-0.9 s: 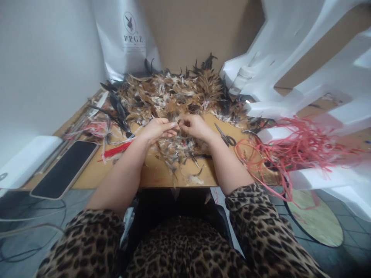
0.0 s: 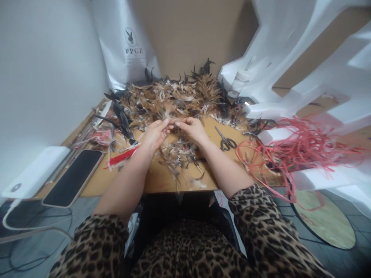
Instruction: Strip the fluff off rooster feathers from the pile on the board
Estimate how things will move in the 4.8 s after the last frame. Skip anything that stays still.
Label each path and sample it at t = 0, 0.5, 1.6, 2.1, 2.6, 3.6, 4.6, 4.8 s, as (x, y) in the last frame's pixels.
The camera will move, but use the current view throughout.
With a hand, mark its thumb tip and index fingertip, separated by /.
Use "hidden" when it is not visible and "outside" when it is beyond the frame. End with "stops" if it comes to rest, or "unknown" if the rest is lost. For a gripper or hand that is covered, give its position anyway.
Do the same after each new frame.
left hand: (169, 120)/(170, 121) (175, 125)/(175, 128) (168, 121)/(168, 124) (167, 121)/(164, 126) (173, 124)/(170, 128) (175, 127)/(173, 130) (174, 123)/(171, 129) (176, 125)/(173, 130)
right hand: (176, 124)/(177, 124) (179, 125)/(179, 126) (184, 135)/(180, 136) (183, 127)/(185, 127) (180, 128)/(181, 129) (179, 124)/(180, 125) (182, 117)/(185, 121) (177, 122)/(179, 125)

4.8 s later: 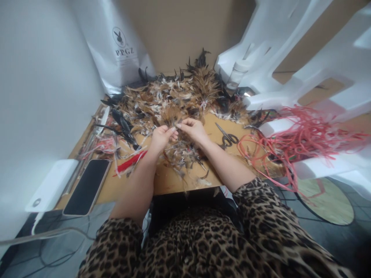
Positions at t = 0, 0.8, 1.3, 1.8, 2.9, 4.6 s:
left hand: (177, 128)/(175, 132) (179, 130)/(178, 134) (168, 125)/(169, 125) (178, 130)/(176, 133) (181, 136)/(181, 139) (175, 128)/(175, 130)
right hand: (177, 125)/(180, 127) (177, 126)/(181, 128) (176, 130)/(178, 122) (177, 130)/(181, 130) (174, 132)/(181, 134) (203, 127)/(203, 127)

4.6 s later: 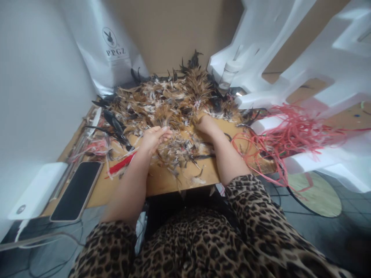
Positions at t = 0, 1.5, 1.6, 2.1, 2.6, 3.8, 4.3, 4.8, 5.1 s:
right hand: (196, 126)/(196, 126) (169, 126)/(173, 128) (170, 126)/(173, 129) (198, 118)/(199, 119) (192, 120)/(193, 120) (172, 123)/(175, 125) (171, 123)/(176, 126) (169, 126)/(171, 128) (170, 128)/(173, 131)

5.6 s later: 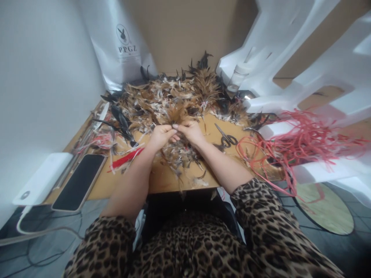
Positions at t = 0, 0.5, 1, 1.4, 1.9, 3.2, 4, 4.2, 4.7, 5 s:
short red string: hidden hidden (188, 150) (189, 149) (181, 131) (180, 126) (183, 129) (179, 130) (181, 129) (182, 127)
left hand: (179, 131)/(179, 134) (178, 128)/(177, 132) (174, 125)/(175, 127) (175, 125)/(176, 127) (176, 128)/(177, 129) (175, 126)/(176, 128) (177, 130)/(174, 132) (178, 131)/(175, 135) (176, 132)/(177, 134) (172, 128)/(174, 128)
right hand: (174, 125)/(181, 132) (176, 126)/(179, 128) (189, 149)/(187, 150) (191, 149)/(189, 149) (181, 130)/(183, 129) (184, 126)/(186, 126) (190, 123)/(189, 120) (182, 131)/(182, 128) (185, 127)/(184, 128) (185, 127)/(185, 128)

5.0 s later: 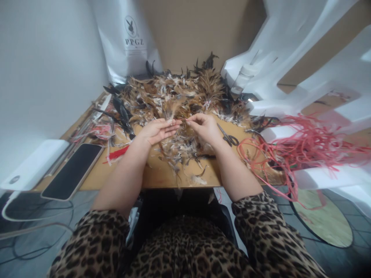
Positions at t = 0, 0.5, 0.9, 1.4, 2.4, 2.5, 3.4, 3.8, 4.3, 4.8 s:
bunch of brown feathers: (173, 110) (172, 110) (174, 110) (179, 116) (201, 131) (192, 116) (197, 136) (190, 112) (194, 144) (189, 113)
short red string: (183, 122) (182, 123) (181, 125) (181, 126) (186, 132) (187, 131) (186, 128) (180, 125) (185, 136) (184, 126)
left hand: (173, 122)/(175, 122) (175, 124)/(173, 126) (175, 124)/(177, 125) (181, 128)/(178, 131) (189, 138)/(185, 142) (187, 131)/(183, 136) (187, 134)/(184, 139) (183, 123)/(180, 128) (186, 142)/(183, 145) (184, 129)/(182, 132)

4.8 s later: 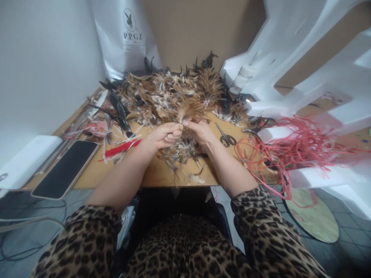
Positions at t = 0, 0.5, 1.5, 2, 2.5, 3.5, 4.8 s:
bunch of brown feathers: (189, 111) (188, 107) (184, 114) (183, 136) (182, 138) (184, 142) (183, 141)
right hand: (183, 123)/(186, 124) (186, 121)/(190, 122) (179, 126)/(183, 128) (179, 126)/(184, 130) (176, 125)/(179, 129) (183, 129)/(181, 130) (181, 131)/(179, 133)

